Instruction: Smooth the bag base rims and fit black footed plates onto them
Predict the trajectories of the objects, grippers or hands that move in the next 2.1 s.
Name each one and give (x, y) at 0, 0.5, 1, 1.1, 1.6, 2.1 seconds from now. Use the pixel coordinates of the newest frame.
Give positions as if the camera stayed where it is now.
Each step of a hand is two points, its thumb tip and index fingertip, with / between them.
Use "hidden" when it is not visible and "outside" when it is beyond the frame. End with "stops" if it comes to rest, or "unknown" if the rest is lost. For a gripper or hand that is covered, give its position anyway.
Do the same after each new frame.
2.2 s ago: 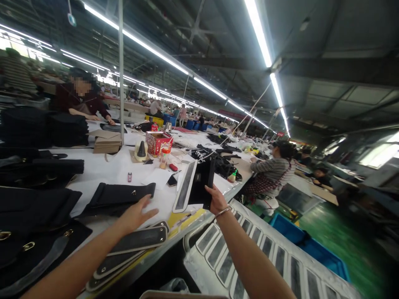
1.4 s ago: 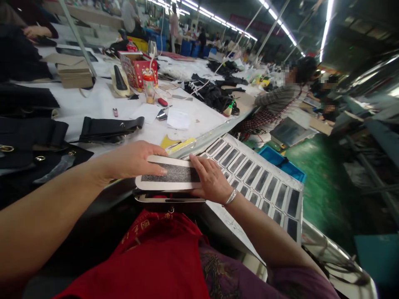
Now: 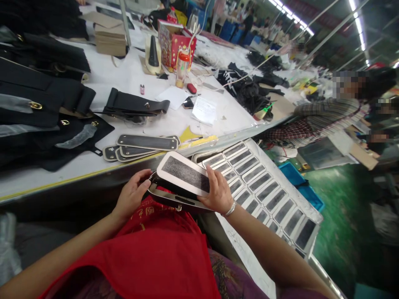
black bag liner with white-edged grey base: (184, 174) (180, 176) (176, 183) (174, 182) (174, 190) (187, 192)
left hand: (148, 180)/(150, 172) (166, 185)/(171, 168) (149, 172)/(153, 160) (150, 177)/(150, 164) (166, 189)/(172, 180) (178, 212)/(183, 202)
right hand: (199, 192)/(208, 165) (197, 194)/(196, 166) (195, 194)/(185, 181) (195, 195)/(183, 183) (193, 209)/(180, 187) (194, 182)/(194, 174)

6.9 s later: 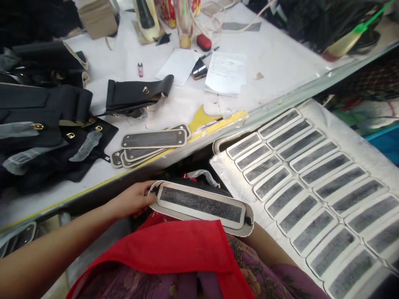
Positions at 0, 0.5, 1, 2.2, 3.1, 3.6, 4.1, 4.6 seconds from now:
black bag liner with white-edged grey base: (201, 204) (192, 205) (193, 205) (198, 204) (196, 207) (198, 202) (196, 207) (196, 211)
black bag shell with cream rim: (201, 214) (191, 216) (191, 215) (197, 213) (196, 216) (195, 212) (195, 217) (195, 222)
left hand: (158, 199)/(164, 187) (160, 194)/(153, 195) unknown

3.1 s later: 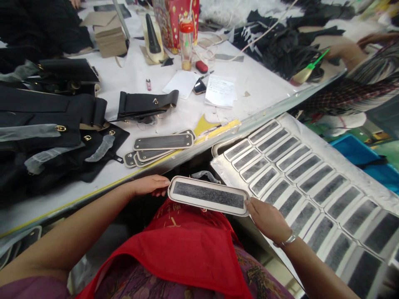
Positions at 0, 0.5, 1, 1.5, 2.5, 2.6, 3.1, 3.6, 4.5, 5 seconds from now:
black bag liner with white-edged grey base: (209, 196) (210, 192) (209, 196) (210, 198) (201, 195) (200, 195) (208, 196) (207, 196) (209, 198) (213, 201)
black bag shell with cream rim: (209, 203) (208, 201) (208, 205) (210, 207) (196, 204) (195, 204) (208, 205) (206, 205) (207, 207) (211, 210)
left hand: (172, 183)/(166, 192) (178, 182)/(167, 189) (178, 186)/(169, 186) (196, 200)/(193, 190) (231, 225)/(240, 211) (231, 226)/(239, 212) (193, 197)/(195, 190) (175, 185)/(168, 190) (219, 189)/(222, 189) (214, 192)/(220, 192)
right hand: (246, 201)/(249, 210) (245, 199)/(249, 207) (247, 202)/(250, 213) (247, 204)/(250, 208) (251, 205)/(253, 211) (248, 206)/(253, 211) (246, 201)/(251, 208) (241, 202)/(253, 208) (237, 192)/(232, 190) (237, 198)/(231, 193)

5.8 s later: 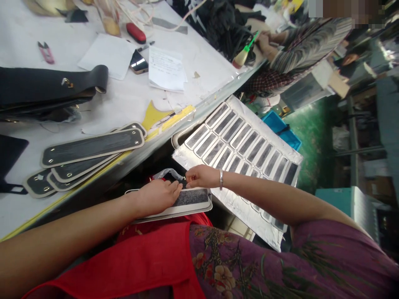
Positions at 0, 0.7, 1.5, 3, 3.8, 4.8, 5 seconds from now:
black bag liner with white-edged grey base: (178, 199) (164, 201) (168, 199) (169, 198) (167, 193) (168, 192) (168, 188)
black bag shell with cream rim: (175, 211) (164, 214) (169, 211) (171, 206) (168, 201) stops
right hand: (187, 188)/(192, 186) (162, 190)/(168, 186) (186, 186)/(192, 183) (199, 207)/(207, 209) (186, 202)/(182, 213) unknown

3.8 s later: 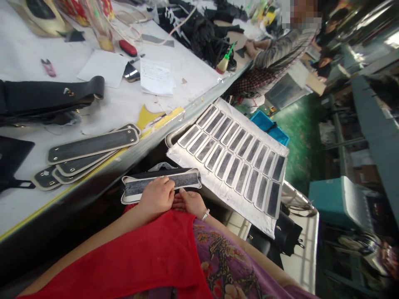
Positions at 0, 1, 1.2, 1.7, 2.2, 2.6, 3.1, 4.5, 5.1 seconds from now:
black bag liner with white-edged grey base: (162, 180) (163, 179) (163, 176) (162, 175) (160, 175) (165, 179) (166, 179) (171, 179) (172, 187)
black bag shell with cream rim: (163, 187) (163, 187) (163, 185) (162, 183) (160, 184) (166, 187) (167, 189) (174, 187) (173, 196)
yellow plastic scraper: (148, 116) (148, 116) (148, 116) (148, 116) (148, 116) (148, 116) (148, 116) hidden (204, 181)
left hand: (171, 191)/(170, 192) (157, 191)/(156, 191) (148, 190)/(142, 193) (143, 188)/(140, 191) (139, 188)/(138, 191) (145, 192)/(144, 194) (141, 194)/(146, 188) (174, 193)/(177, 170) (200, 161)/(197, 165)

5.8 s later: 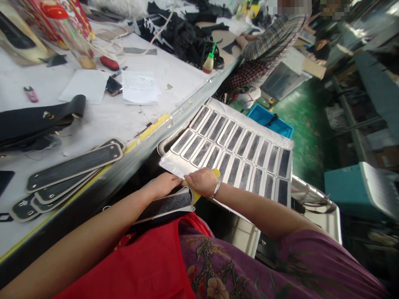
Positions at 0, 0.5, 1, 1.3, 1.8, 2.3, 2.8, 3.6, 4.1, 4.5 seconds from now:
black bag liner with white-edged grey base: (156, 208) (159, 211) (155, 207) (155, 208) (148, 210) (146, 211) (140, 211) (135, 208) (141, 208) (143, 212)
black bag shell with cream rim: (157, 218) (160, 222) (154, 218) (155, 219) (145, 219) (144, 220) (137, 220) (134, 216) (139, 217) (145, 221)
yellow plastic scraper: (199, 188) (198, 189) (181, 187) (179, 182) (211, 198) (200, 207) (194, 206) (191, 196) (200, 194) hidden
left hand: (184, 179)/(182, 189) (180, 191)/(179, 196) (163, 194)/(165, 193) (155, 197)/(159, 190) (191, 218)/(186, 184) (180, 209)/(186, 182) (176, 209)/(184, 182) (175, 209)/(174, 176) (178, 214)/(179, 188) (155, 219)/(155, 193)
right hand: (184, 177)/(191, 182) (179, 184)/(188, 185) (157, 188)/(167, 187) (154, 185)/(166, 182) (203, 185)/(207, 188) (194, 195)/(194, 193) (190, 188)/(194, 195) (182, 180)/(188, 184) (204, 178)/(180, 182) unknown

